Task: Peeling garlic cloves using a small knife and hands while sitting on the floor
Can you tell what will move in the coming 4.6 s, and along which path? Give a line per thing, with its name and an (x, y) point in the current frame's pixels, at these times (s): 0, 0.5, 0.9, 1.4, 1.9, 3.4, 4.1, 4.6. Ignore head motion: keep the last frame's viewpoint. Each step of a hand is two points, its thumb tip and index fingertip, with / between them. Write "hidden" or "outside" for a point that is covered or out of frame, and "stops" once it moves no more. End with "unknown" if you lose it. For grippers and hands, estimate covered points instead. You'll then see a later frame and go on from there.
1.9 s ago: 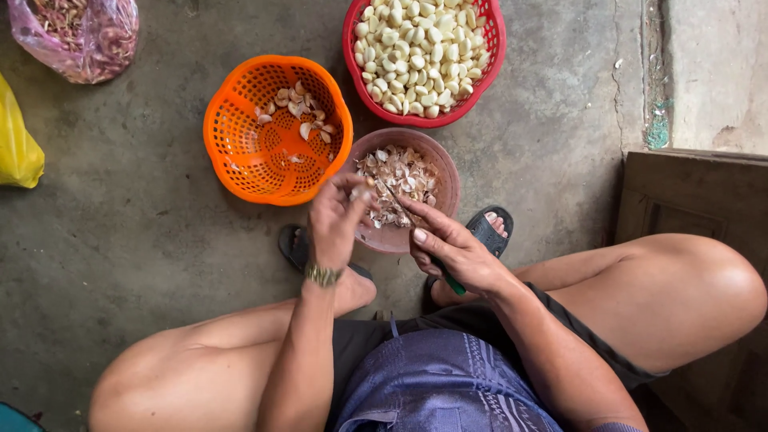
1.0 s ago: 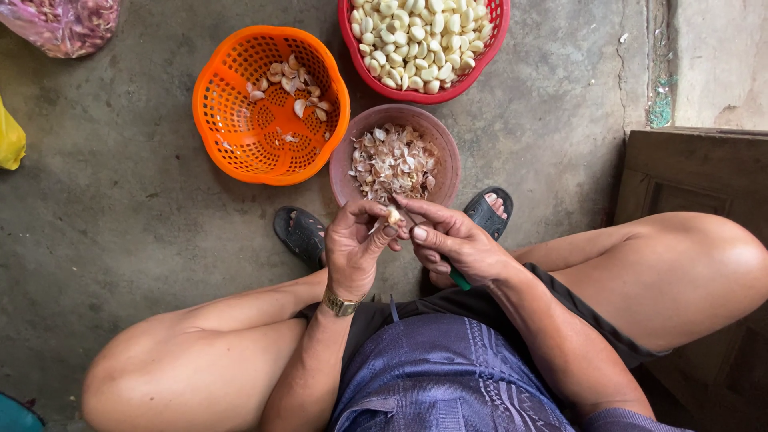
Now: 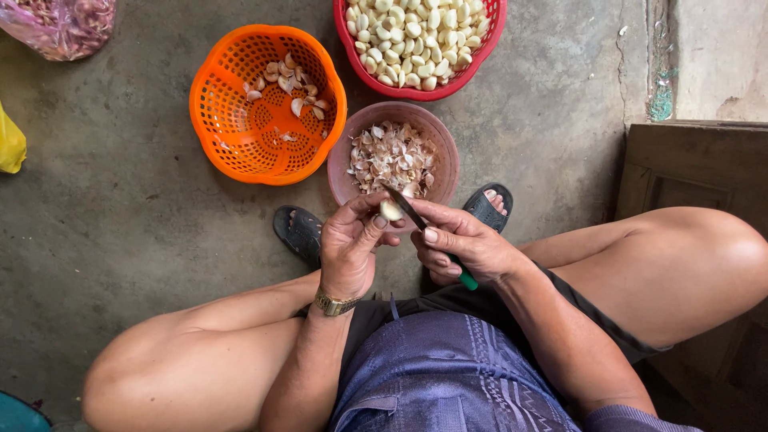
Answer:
small green-handled knife: (430, 235) (430, 233) (429, 235) (427, 230) (426, 234) (430, 209) (443, 193) (414, 200)
garlic clove: (391, 210) (392, 207) (390, 207) (387, 206) (383, 210) (380, 192) hidden hidden
left hand: (383, 218)/(384, 199) (385, 216)/(385, 194) (387, 216)/(380, 197) (381, 214)/(376, 193) (376, 211)/(371, 199) (369, 192)/(379, 173) (289, 73)/(284, 69) (296, 82)/(292, 75)
right hand: (430, 233)/(407, 195) (430, 231)/(406, 193) (427, 236)/(401, 196) (422, 229)/(401, 196) (424, 235)/(402, 197) (421, 197)/(410, 163) (410, 205)/(412, 202) (403, 199)/(392, 161)

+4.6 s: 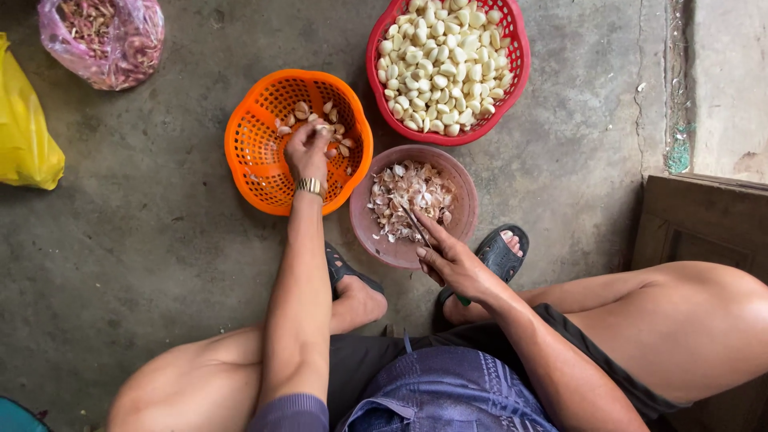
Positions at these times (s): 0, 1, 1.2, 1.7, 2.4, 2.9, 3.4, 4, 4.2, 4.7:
small green-handled knife: (433, 253) (437, 301) (445, 308) (451, 281) (444, 299) (446, 297) (447, 286) (452, 287) (457, 279) (436, 298)
garlic clove: (322, 127) (402, 272) (416, 275) (390, 262) (407, 266) (408, 268) (403, 263) stops
left hand: (326, 128)/(322, 121) (409, 274)/(396, 269) (421, 280)/(412, 274) (391, 270)/(391, 250) (412, 277)/(403, 257) (408, 274)/(401, 261) (405, 270)/(399, 249) (394, 271)/(401, 245) (387, 264)/(399, 235) (407, 270)/(392, 258)
right hand: (422, 252)/(414, 213) (430, 305)/(414, 263) (430, 293)/(416, 255) (447, 274)/(440, 243) (441, 300)/(420, 261) (442, 292)/(420, 259) (444, 281)/(428, 247) (451, 281)/(437, 245) (446, 270)/(434, 223) (430, 310)/(412, 261)

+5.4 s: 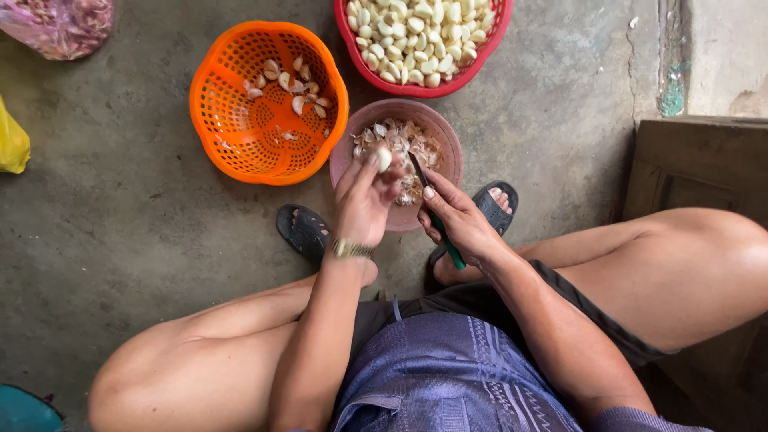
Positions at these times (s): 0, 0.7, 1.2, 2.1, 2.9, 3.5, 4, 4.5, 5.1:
small green-handled knife: (436, 210) (437, 201) (427, 208) (424, 251) (430, 247) (433, 242) (440, 223) (431, 240) (440, 218)
garlic clove: hidden hidden (303, 90) (381, 220) (385, 213) (385, 212) (384, 203) (378, 212) (377, 209)
left hand: (375, 156)/(382, 143) (296, 84)/(290, 73) (295, 85)/(299, 81) (389, 223)/(377, 216) (377, 214)/(377, 205) (376, 213)/(378, 200) (372, 212)/(376, 185) (380, 209)/(372, 204) (364, 206)/(371, 184)
right hand: (430, 192)/(420, 167) (413, 212)/(408, 187) (410, 197)/(397, 165) (415, 262)/(394, 213) (425, 248)/(407, 213) (430, 243)/(414, 206) (436, 220)/(427, 183) (420, 244)/(402, 187) (434, 207)/(424, 171)

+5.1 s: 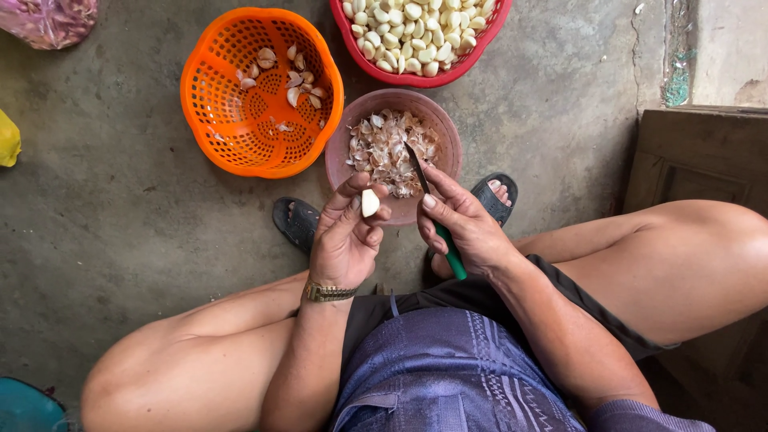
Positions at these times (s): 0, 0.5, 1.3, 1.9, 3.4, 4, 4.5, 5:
small green-handled knife: (434, 211) (436, 195) (425, 198) (424, 214) (421, 247) (421, 232) (431, 235) (416, 237)
garlic clove: hidden hidden hidden (360, 178) (379, 209) (378, 206) (373, 204) (380, 205)
left hand: (356, 201)/(363, 177) (401, 35)/(394, 20) (300, 60)/(295, 63) (373, 184)/(364, 168) (380, 216)/(368, 198) (371, 213)/(370, 189) (375, 210)/(365, 192) (385, 213)/(371, 206)
right hand: (429, 200)/(417, 162) (436, 167)/(429, 188) (410, 201)/(399, 169) (421, 210)/(397, 177) (417, 254)/(389, 203) (419, 236)/(397, 198) (418, 229)/(403, 180) (411, 250)/(391, 203)

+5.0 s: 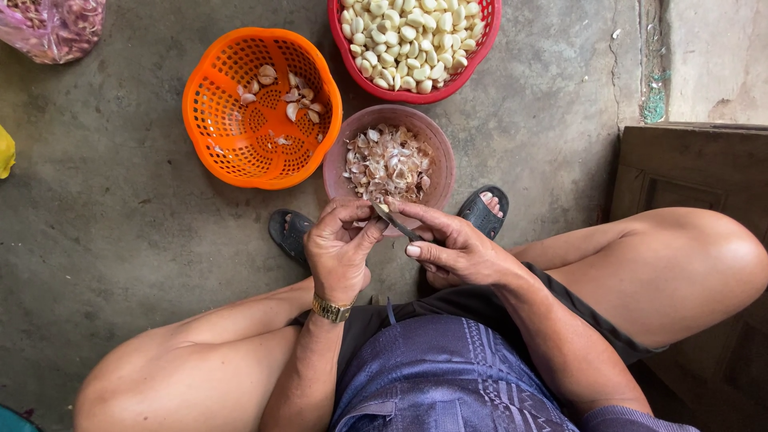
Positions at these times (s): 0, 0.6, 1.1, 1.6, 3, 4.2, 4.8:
small green-handled knife: (416, 240) (424, 215) (450, 194) (426, 198) (398, 247) (418, 224) (410, 244)
garlic clove: (266, 73) (266, 73) (266, 73) hidden (349, 223) (344, 223) (368, 219)
left hand: (386, 217)/(372, 210) (357, 196)/(368, 183) (365, 53)/(351, 46) (275, 88)/(272, 90) (364, 220)/(351, 209) (348, 224)/(348, 205) (368, 221)/(363, 196)
right hand: (412, 252)/(391, 207) (420, 203)/(407, 179) (421, 194)/(421, 197) (395, 211)/(399, 211) (392, 259)/(369, 210) (413, 220)/(399, 184) (410, 245)/(385, 206)

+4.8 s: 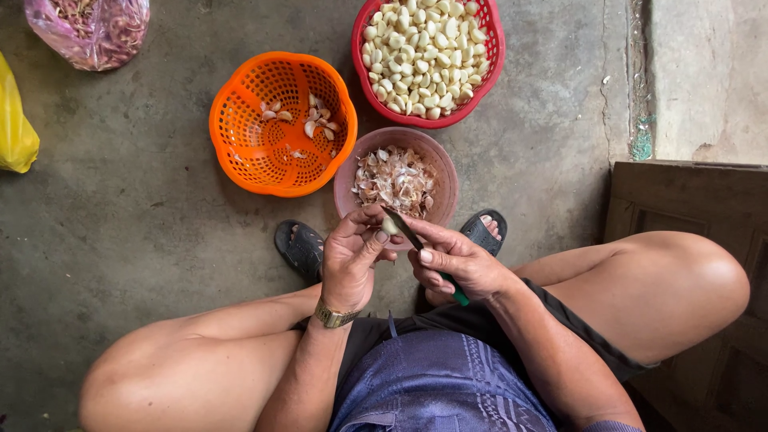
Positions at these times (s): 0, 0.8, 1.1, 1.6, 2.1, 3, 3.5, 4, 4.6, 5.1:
small green-handled knife: (425, 254) (425, 254) (428, 246) (432, 252) (422, 252) (428, 228) (439, 213) (451, 205) (447, 215) (446, 218)
garlic clove: (390, 224) (385, 219) (382, 220) (381, 220) (391, 221) (425, 118) (404, 159) hidden hidden hidden
left hand: (384, 232)/(380, 208) (380, 227)/(373, 208) (376, 225)/(376, 207) (387, 228)/(377, 213) (395, 231)/(383, 226) (401, 132)/(405, 94) (390, 156)/(392, 157) (379, 122)/(390, 106) (397, 198)/(396, 168) (289, 146)/(275, 132)
right hand: (424, 256)/(403, 217) (419, 262)/(400, 208) (423, 243)/(409, 205) (421, 251)/(405, 204) (417, 263)/(397, 220) (422, 213)/(408, 212) (417, 216)/(418, 218) (427, 203)/(423, 197) (409, 217)/(413, 205) (411, 222)/(419, 217)

